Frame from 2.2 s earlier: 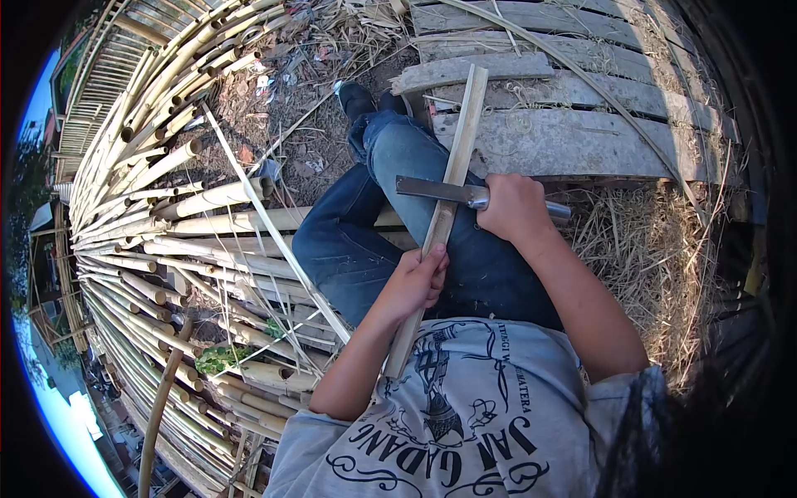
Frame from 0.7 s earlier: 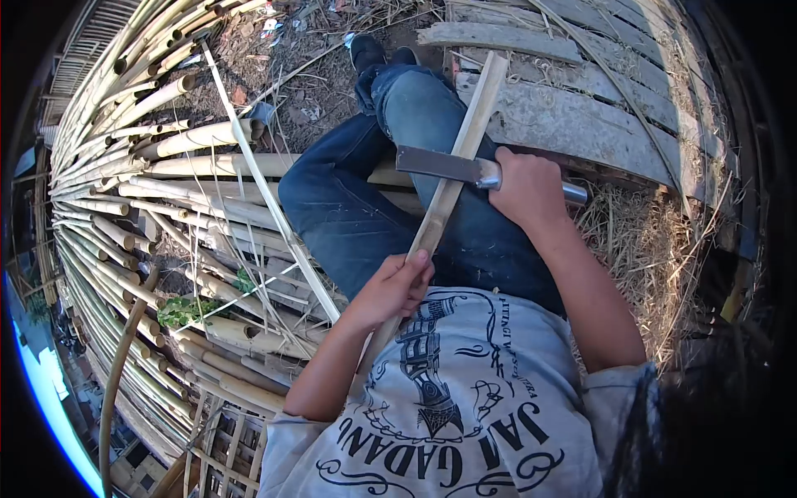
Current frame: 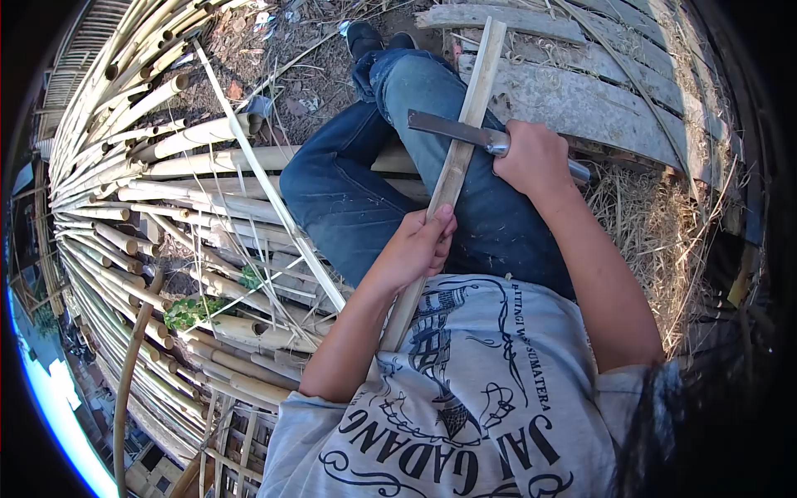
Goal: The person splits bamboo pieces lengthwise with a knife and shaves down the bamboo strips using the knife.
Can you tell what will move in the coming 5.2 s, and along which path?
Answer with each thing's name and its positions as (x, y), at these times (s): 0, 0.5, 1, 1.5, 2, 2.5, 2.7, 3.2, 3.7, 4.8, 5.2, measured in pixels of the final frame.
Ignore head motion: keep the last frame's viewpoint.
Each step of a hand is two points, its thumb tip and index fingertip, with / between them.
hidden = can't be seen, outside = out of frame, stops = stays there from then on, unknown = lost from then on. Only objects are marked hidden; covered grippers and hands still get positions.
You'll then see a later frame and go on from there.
flat bamboo strip: (447, 189) (422, 243) (406, 256) (402, 272) (414, 256) (482, 160) (480, 144) (462, 160) (430, 210) (446, 193) (454, 183)
metal-handled knife: (491, 141) (497, 130) (496, 134) (491, 142) (530, 139) (519, 150) (518, 145) (505, 146) (498, 144) (511, 137) (521, 135)
left hand: (449, 203)/(444, 235) (418, 267)/(411, 297) (387, 311)/(381, 338) (384, 334)/(381, 360) (388, 323)/(385, 352) (469, 195)/(461, 231) (472, 174)/(465, 209) (458, 189)/(450, 221) (428, 239)/(423, 270) (432, 239)/(427, 275) (438, 232)/(430, 267)
right hand: (508, 150)/(514, 144) (509, 146)/(516, 138) (507, 148)/(515, 140) (504, 158)/(513, 143) (524, 149)/(534, 145) (525, 153)/(534, 154) (519, 149)/(530, 153) (510, 149)/(521, 155) (502, 151)/(513, 151) (519, 148)/(530, 142) (536, 141)/(544, 134)

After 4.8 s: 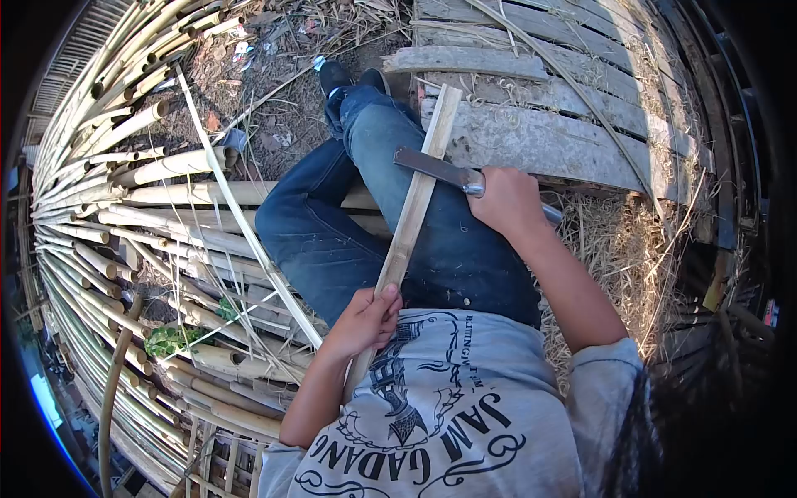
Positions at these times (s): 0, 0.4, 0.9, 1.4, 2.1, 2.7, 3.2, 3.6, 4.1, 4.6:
flat bamboo strip: (405, 239) (413, 227) (416, 213) (431, 205) (434, 200) (435, 201) (438, 201) (440, 207) stops
metal-handled knife: (468, 181) (478, 177) (468, 195) (479, 197) (492, 165) (524, 157) (527, 141) (519, 182) stops
left hand: (392, 281)/(389, 313) (398, 274)/(391, 305) (396, 263)/(388, 302) (422, 217)/(418, 258) (430, 219)/(415, 255) (423, 237)/(406, 268) (426, 239)/(413, 264) (418, 239)/(405, 258) (418, 246)/(407, 262) (417, 247)/(408, 256)
right hand: (475, 191)/(487, 184) (492, 183)/(500, 175) (478, 201)/(485, 194) (480, 215)/(483, 199) (491, 186)/(492, 179) (521, 162)/(520, 175) (518, 151)/(516, 167) (520, 185)/(525, 196) (512, 183)/(514, 196) (518, 178)/(520, 193)

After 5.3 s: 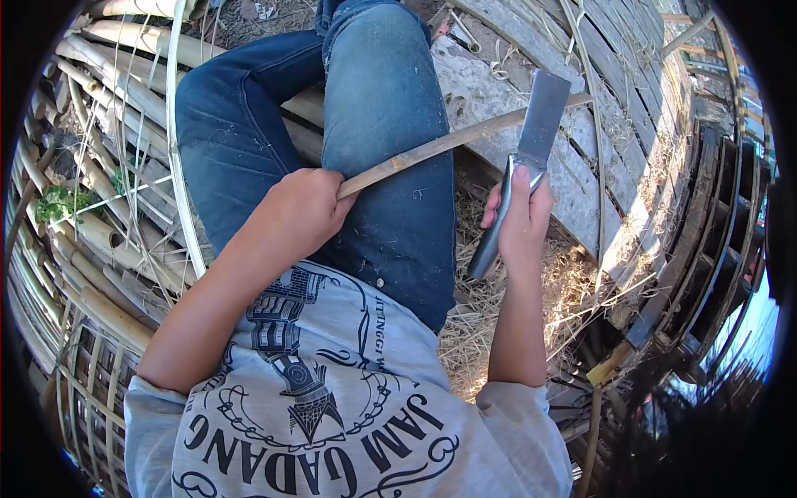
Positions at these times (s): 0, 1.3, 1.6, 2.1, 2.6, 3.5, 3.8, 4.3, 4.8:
flat bamboo strip: (398, 163) (396, 164) (394, 163) (391, 164) (379, 167) (369, 167) stops
metal-handled knife: (527, 166) (505, 178) (487, 180) (462, 194) (541, 154) (491, 177) (523, 169) (513, 162) (506, 163)
left hand: (348, 195)/(329, 202) (348, 193)/(329, 202) (347, 193)/(330, 198) (351, 191)/(327, 205) (338, 198)/(312, 220) (336, 205)/(300, 226) (338, 205)/(299, 224) (337, 201)/(301, 213) (337, 207)/(301, 221)
right hand: (509, 172)/(499, 178) (495, 181)/(485, 189) (464, 193)/(457, 200) (444, 221)/(455, 194) (504, 174)/(508, 163) (484, 194)/(485, 195) (513, 183)/(513, 188) (503, 172)/(503, 173) (490, 176)/(491, 181)

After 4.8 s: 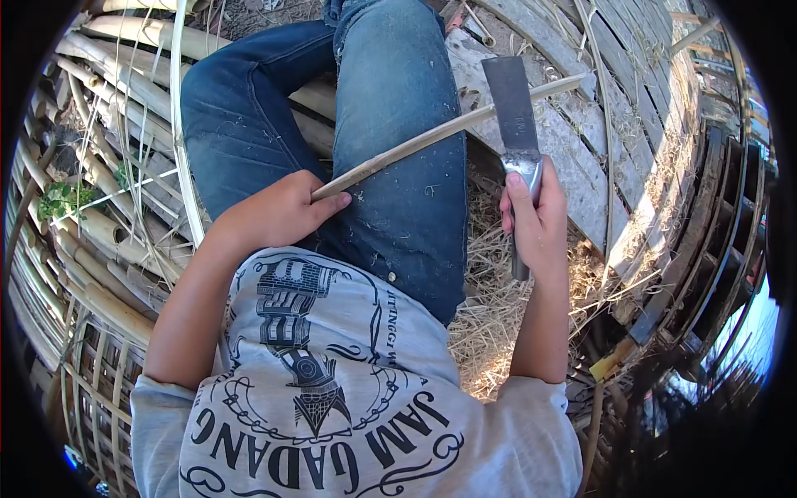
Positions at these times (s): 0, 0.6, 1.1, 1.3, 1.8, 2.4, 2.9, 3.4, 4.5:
flat bamboo strip: (384, 159) (382, 159) (381, 160) (378, 160) (379, 162) (388, 155) (389, 169) (375, 175) (383, 168)
metal-handled knife: (522, 159) (519, 155) (495, 165) (470, 177) (476, 176) (437, 185) (544, 159) (527, 154) (491, 165)
left hand: (351, 201)/(313, 215) (350, 202)/(307, 211) (348, 196)/(313, 201) (345, 200)/(310, 206) (348, 203)/(312, 210) (361, 205)/(323, 226) (344, 205)/(302, 242) (328, 203)/(283, 237) (328, 212)/(296, 250)
right hand: (506, 172)/(506, 178) (504, 166)/(502, 170) (479, 179)/(482, 180) (453, 194)/(462, 187) (458, 194)/(469, 195) (424, 207)/(441, 195) (523, 165)/(534, 178) (503, 167)/(508, 169) (468, 167)/(479, 170)

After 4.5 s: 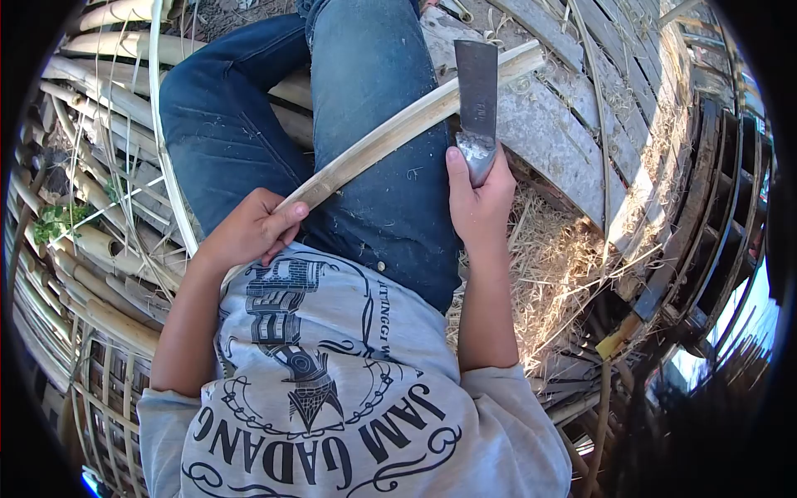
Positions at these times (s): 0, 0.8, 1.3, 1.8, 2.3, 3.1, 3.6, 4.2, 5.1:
flat bamboo strip: (364, 154) (350, 156) (341, 157) (338, 157) (333, 162) (352, 141) (357, 147) (368, 132) (389, 118)
metal-handled knife: (476, 142) (481, 113) (489, 97) (491, 92) (498, 88) (531, 141) (480, 152) (495, 168) (441, 145)
left hand: (310, 204)/(281, 246) (303, 206)/(270, 245) (295, 212)/(264, 247) (294, 212)/(263, 248) (290, 216)/(258, 249) (308, 197)/(276, 233) (318, 203)/(292, 215) (330, 194)/(309, 199) (348, 176)/(337, 168)
right hand: (452, 146)/(464, 148) (497, 129)/(500, 116) (489, 121)/(502, 99) (507, 106)/(510, 96) (515, 104)/(519, 93) (513, 145)/(531, 142) (490, 165)/(505, 146) (469, 179)/(485, 178) (484, 192)/(500, 192)

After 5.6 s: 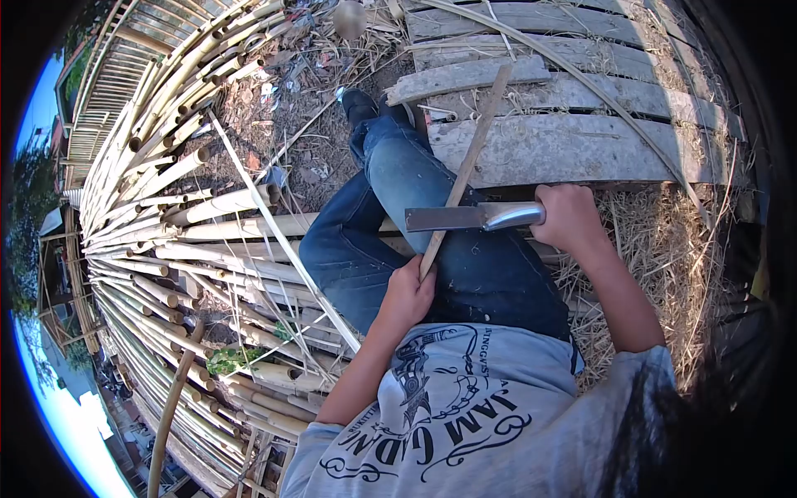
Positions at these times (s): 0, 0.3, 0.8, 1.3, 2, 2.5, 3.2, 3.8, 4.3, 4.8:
flat bamboo strip: (446, 218) (439, 224) (437, 220) (439, 219) (426, 241) (426, 243) (434, 258) stops
metal-handled knife: (486, 217) (479, 215) (475, 204) (503, 148) (520, 120) (504, 132) (520, 156) (521, 151) (516, 155) (514, 159)
left hand: (433, 265)/(429, 268) (430, 268)/(428, 276) (433, 266)/(432, 276) (433, 265)/(434, 280) (425, 286)/(418, 306) (425, 285)/(419, 303) (416, 297)/(416, 303) (418, 295)/(415, 305) (418, 294)/(418, 304) (418, 292)/(412, 308)
right hand: (540, 207)/(546, 198) (532, 211)/(538, 199) (527, 212)/(533, 202) (539, 174)/(546, 167) (542, 166)/(552, 166) (524, 186)/(537, 180) (532, 206)/(539, 206) (529, 205)/(532, 207) stops

